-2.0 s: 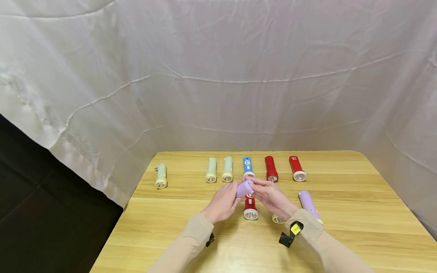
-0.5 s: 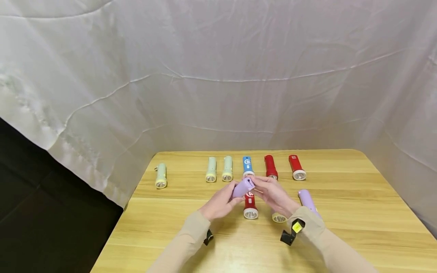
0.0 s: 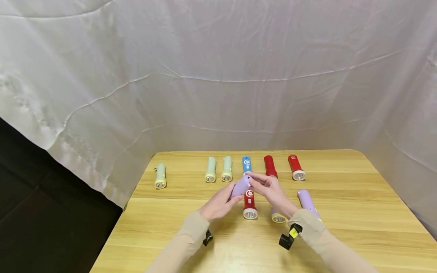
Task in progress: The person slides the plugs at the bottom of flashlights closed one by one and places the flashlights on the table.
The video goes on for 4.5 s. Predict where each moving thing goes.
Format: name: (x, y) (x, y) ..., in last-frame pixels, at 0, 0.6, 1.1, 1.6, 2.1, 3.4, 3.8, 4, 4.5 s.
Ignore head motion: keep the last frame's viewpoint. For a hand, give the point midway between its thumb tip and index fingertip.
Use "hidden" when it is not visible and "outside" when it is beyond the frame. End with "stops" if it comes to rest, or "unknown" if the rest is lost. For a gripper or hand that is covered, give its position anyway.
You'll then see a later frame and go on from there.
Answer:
purple flashlight with yellow rim: (238, 190) (237, 192) (237, 192) (235, 191) (235, 191) (224, 194) (222, 195) (223, 198) (225, 201)
left hand: (244, 192) (243, 193) (243, 193) (241, 190) (240, 191) (228, 195) (227, 197) (227, 199) (229, 201)
right hand: (249, 177) (249, 180) (250, 179) (250, 181) (249, 181) (265, 185) (267, 189) stops

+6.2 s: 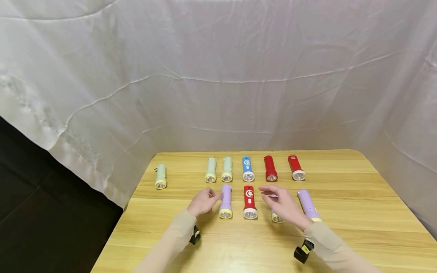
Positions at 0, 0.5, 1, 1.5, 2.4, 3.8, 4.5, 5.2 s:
pale green flashlight: (161, 177) (161, 177) (161, 177) (161, 176) (175, 182) (197, 180) (220, 187) (231, 192)
left hand: (220, 196) (193, 180) (173, 177) (171, 180) (173, 189) (199, 182) (224, 190) (237, 194)
right hand: (261, 192) (247, 193) (243, 195) (243, 195) (243, 195) (233, 192) (233, 182) (240, 181)

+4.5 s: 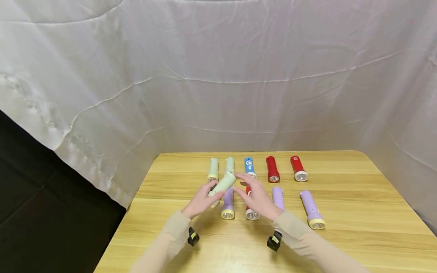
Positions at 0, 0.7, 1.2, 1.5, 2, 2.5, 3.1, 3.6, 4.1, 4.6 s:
pale green flashlight: (222, 187) (233, 192) stops
left hand: (226, 190) (239, 194) (244, 196) stops
right hand: (235, 182) (242, 182) (246, 182) stops

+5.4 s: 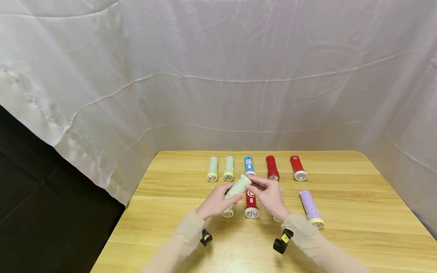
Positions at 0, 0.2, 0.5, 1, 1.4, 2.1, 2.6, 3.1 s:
pale green flashlight: (236, 190) (236, 190) (236, 193) (234, 196) (218, 187) (209, 197) (209, 198) hidden
left hand: (244, 193) (244, 194) (242, 195) (239, 197) (224, 187) (214, 197) (212, 197) unknown
right hand: (247, 181) (247, 181) (247, 181) (247, 183) (260, 182) (277, 185) (278, 186) unknown

